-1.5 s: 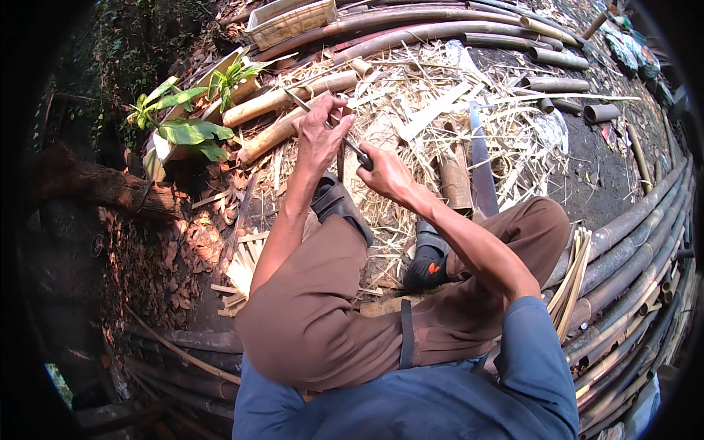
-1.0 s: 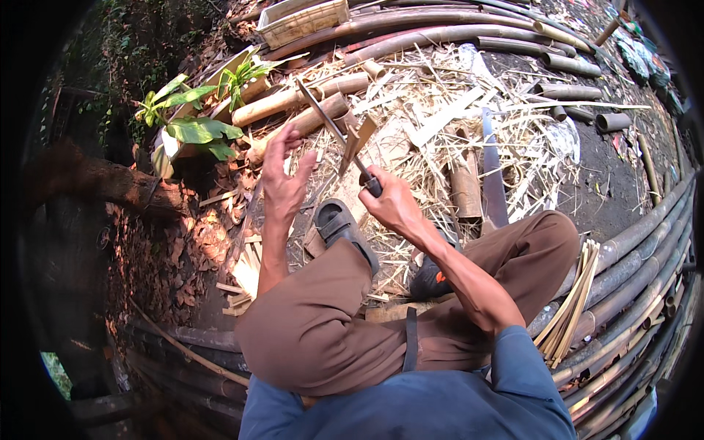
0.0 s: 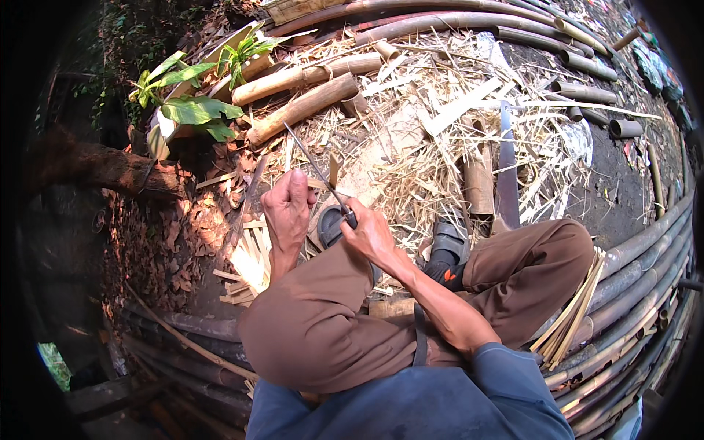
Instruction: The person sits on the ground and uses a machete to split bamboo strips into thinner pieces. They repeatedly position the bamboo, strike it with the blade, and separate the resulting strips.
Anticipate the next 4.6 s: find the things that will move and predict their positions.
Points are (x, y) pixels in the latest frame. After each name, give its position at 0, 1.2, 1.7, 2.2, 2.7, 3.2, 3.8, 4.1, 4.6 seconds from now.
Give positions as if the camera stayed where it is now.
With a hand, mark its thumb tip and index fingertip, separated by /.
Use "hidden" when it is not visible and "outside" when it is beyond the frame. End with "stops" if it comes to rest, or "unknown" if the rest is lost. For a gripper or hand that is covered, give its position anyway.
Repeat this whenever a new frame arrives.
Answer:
machete with dark handle: (324, 179) (274, 151) (297, 140) (302, 166) (300, 197) (304, 205) (355, 166) (381, 149) (378, 153)
bamboo strip split lengthwise: (332, 174) (327, 183) (333, 181) (337, 182) (341, 177) (341, 176) (346, 144) (372, 130) (368, 140)
left hand: (288, 173)/(305, 195) (293, 179)/(307, 198) (298, 180)/(310, 199) (300, 186)/(310, 203) (302, 185)/(311, 201) (304, 185)/(311, 201) (330, 88)/(345, 107) (355, 85)/(365, 101) (339, 98)/(354, 117)
right hand: (347, 220)/(349, 211) (351, 232)/(350, 224) (349, 229)/(350, 218) (348, 232)/(350, 222) (350, 234)/(353, 228) (350, 233)/(353, 225) (370, 192)/(374, 191) (383, 182)/(386, 179) (386, 188)/(388, 189)

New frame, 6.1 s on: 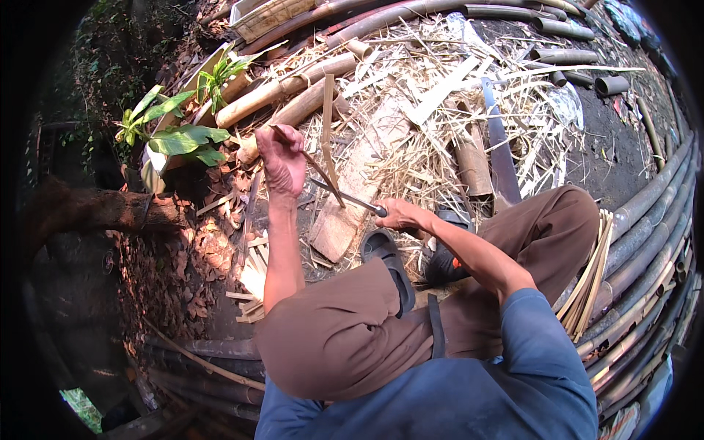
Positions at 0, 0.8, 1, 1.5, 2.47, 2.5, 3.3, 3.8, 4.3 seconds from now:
machete with dark handle: (347, 198) (350, 197) (352, 210) (350, 236) stops
bamboo strip split lengthwise: (323, 170) (317, 150) (300, 163) (273, 197) (285, 210) (286, 210) (301, 196) (310, 211) (301, 213)
left hand: (266, 129)/(286, 135) (318, 117)/(321, 132) (287, 129)/(296, 143) (215, 183)/(242, 182) (191, 208)/(220, 193) (191, 208)/(221, 193) (221, 174)/(241, 171) (241, 188)/(254, 171) (232, 190)/(240, 181)
right hand: (377, 221)/(378, 211) (392, 215)/(390, 205) (398, 235)/(399, 229) (345, 224)/(350, 205) (364, 228)/(376, 234) (363, 227)/(375, 234) (371, 218)/(385, 223) (376, 236)/(376, 232) (378, 231)/(376, 224)

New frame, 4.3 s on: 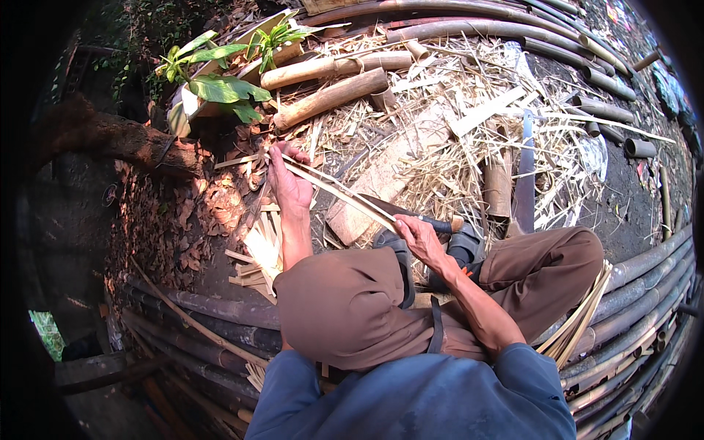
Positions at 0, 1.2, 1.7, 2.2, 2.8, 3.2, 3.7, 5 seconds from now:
machete with dark handle: (403, 213) (402, 213) (408, 219) (368, 198) (409, 194) (386, 206) (401, 211) (399, 192)
bamboo strip split lengthwise: (332, 188) (309, 175) (296, 175) (331, 182) (340, 176) (327, 179) (338, 181) (304, 187)
left hand: (271, 148)/(281, 143) (261, 149)/(265, 141) (263, 163)/(270, 159) (306, 170)/(313, 176) (316, 162)/(325, 168) (297, 171)/(310, 167) (311, 174)/(321, 172) (252, 183)/(272, 178)
right hand: (399, 225)/(397, 218) (429, 205)/(438, 203) (421, 235)/(436, 231) (382, 227)/(392, 232) (415, 211)/(419, 219) (403, 237)/(411, 242) (403, 239)/(410, 248) (402, 199)/(413, 178)

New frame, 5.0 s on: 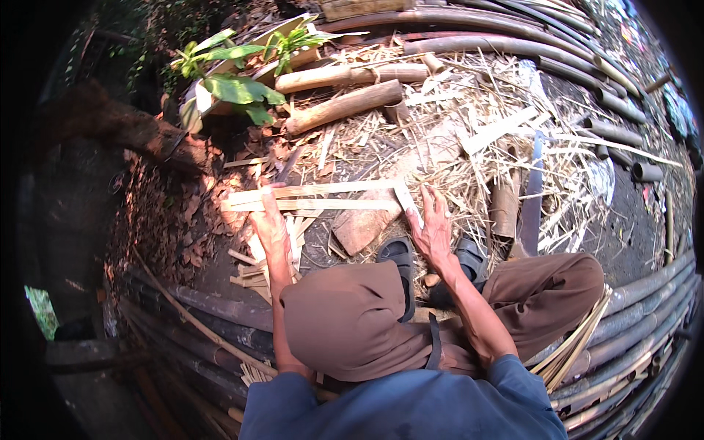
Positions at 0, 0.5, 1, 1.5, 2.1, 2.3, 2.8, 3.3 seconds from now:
machete with dark handle: (408, 207) (408, 207) (408, 207) hidden hidden hidden (421, 221) (413, 223)
bamboo strip split lengthwise: (313, 197) (319, 210) (316, 217) (303, 195) (257, 412) (278, 404) (277, 402) hidden
left hand: (262, 189)/(282, 186) (261, 205)/(295, 190) (256, 212)/(280, 204) (278, 213)/(301, 197) (254, 419)/(252, 417) (282, 409)/(279, 411) (261, 405)/(262, 411) (391, 172)/(393, 167)
right hand: (410, 214)/(421, 194) (398, 230)/(391, 215) (388, 244)/(382, 224) (378, 234)/(377, 227) (406, 225)/(410, 222) (428, 221)/(434, 217) (435, 251)/(447, 244) (418, 265)/(431, 248)

